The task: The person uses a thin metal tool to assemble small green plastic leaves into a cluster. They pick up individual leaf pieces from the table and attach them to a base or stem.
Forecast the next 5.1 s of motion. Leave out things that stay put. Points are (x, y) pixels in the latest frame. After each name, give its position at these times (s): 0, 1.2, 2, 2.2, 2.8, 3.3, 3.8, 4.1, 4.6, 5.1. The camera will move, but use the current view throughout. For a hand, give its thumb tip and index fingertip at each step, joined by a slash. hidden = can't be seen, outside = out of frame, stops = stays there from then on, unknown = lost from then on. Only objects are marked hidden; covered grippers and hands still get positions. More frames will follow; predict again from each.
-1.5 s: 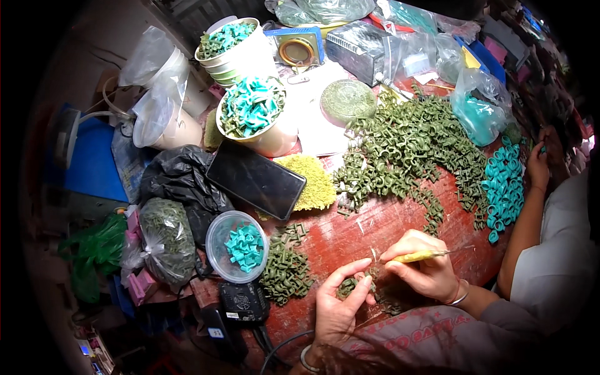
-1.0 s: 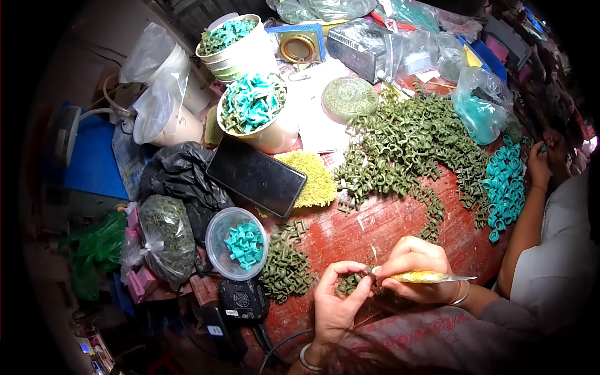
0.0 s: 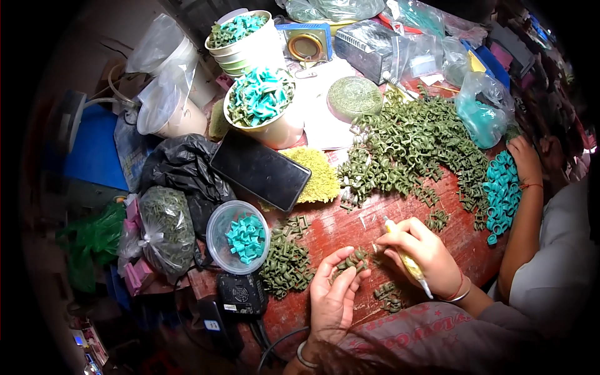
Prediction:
yellow-handled metal craft tool: (409, 261) (398, 271) (407, 258) (420, 262) (424, 276) (421, 279) (424, 282) (428, 278) (426, 278) (423, 281)
handful of olive green plastic pieces: (345, 269) (351, 283) (354, 282) (347, 282) stops
left hand: (350, 267)/(348, 251) (374, 275)/(369, 265) (377, 279)/(371, 256) (367, 272)/(363, 259) (364, 272)/(362, 255) (363, 272)/(361, 255) (364, 273)/(364, 259) (368, 274)/(370, 263) (365, 273)/(368, 260) (364, 272)/(366, 258)
right hand: (390, 253)/(383, 242) (386, 281)/(378, 262) (385, 270)/(383, 246) (390, 269)/(387, 240) (387, 275)/(386, 264) (384, 277)/(383, 266) (384, 280)/(384, 271) (387, 277)/(390, 268) (387, 279)/(389, 268) (387, 280)/(385, 269)

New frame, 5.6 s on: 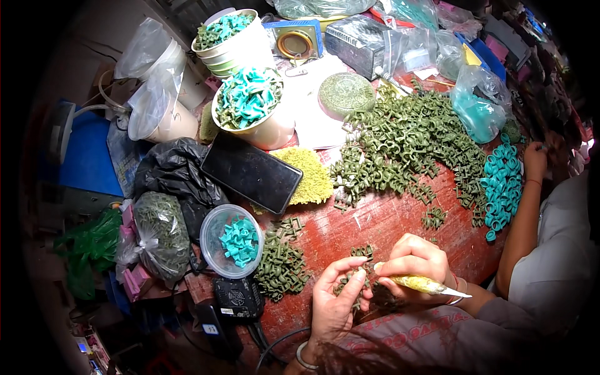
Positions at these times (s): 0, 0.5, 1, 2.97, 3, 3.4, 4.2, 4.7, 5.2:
yellow-handled metal craft tool: (419, 283) (419, 288) (423, 285) (417, 293) (411, 293) (410, 297) (411, 296) (415, 301) (411, 298)
left hand: (359, 272)/(361, 259) (361, 273)/(362, 260) (366, 276)/(365, 263) (367, 274)/(363, 255) (365, 274)/(361, 255) (367, 275)/(361, 260) (366, 277)/(357, 262) (372, 276)/(365, 260) (364, 277)/(358, 264)
right hand: (381, 281)/(380, 271) (380, 281)/(378, 273) (380, 282)/(381, 271) (384, 287)/(377, 274) (383, 287)/(376, 275) (381, 290)/(375, 279) (378, 292)/(373, 279) (387, 293)/(382, 281) (381, 291)/(377, 277)

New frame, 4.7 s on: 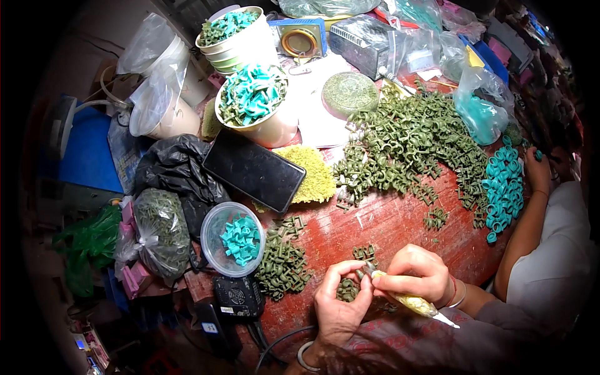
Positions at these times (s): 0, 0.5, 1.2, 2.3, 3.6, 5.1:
yellow-handled metal craft tool: (411, 301) (407, 298) (387, 281) (399, 262) (404, 297) (420, 279)
left hand: (368, 276)/(361, 261) (360, 278)/(354, 265) (331, 273)/(336, 270) (368, 281)/(360, 272) (356, 275)/(351, 261) (357, 275)/(352, 261)
right hand: (383, 293)/(377, 281) (377, 292)/(372, 278) (379, 296)/(371, 274) (381, 275)/(374, 253) (378, 294)/(370, 281) (384, 276)/(384, 266)

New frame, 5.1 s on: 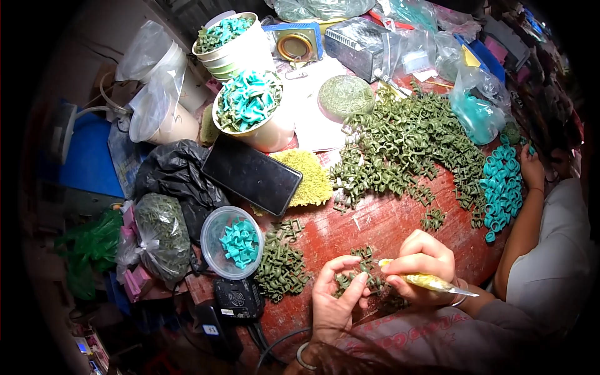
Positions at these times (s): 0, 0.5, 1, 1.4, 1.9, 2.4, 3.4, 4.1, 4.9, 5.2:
yellow-handled metal craft tool: (424, 280) (416, 288) (415, 292) (417, 293) (418, 295) (425, 284) (426, 287) (421, 283) (423, 292) (431, 273)
left hand: (361, 275)/(356, 261) (362, 277)/(358, 259) (361, 277)/(361, 261) (362, 276)/(361, 260) (365, 279)/(362, 261) (361, 277)/(362, 260) (364, 279)/(365, 264) stops
right hand: (387, 276)/(387, 267) (382, 282)/(379, 274) (380, 288)/(379, 277) (381, 286)/(380, 278) (381, 286)/(381, 279) (386, 281)/(386, 274) (386, 282)/(386, 275) (385, 283)/(383, 275) (385, 283)/(386, 276) (393, 275)/(396, 262)

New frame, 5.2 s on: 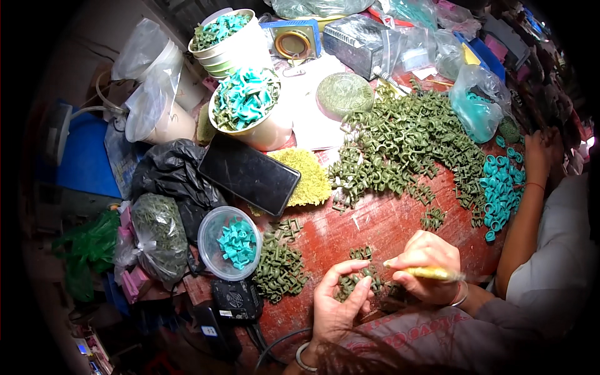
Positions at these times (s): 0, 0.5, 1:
yellow-handled metal craft tool: (427, 273) (426, 253) (420, 282)
right hand: (389, 275)/(392, 263) (393, 262)/(391, 255) (382, 282)/(381, 271)

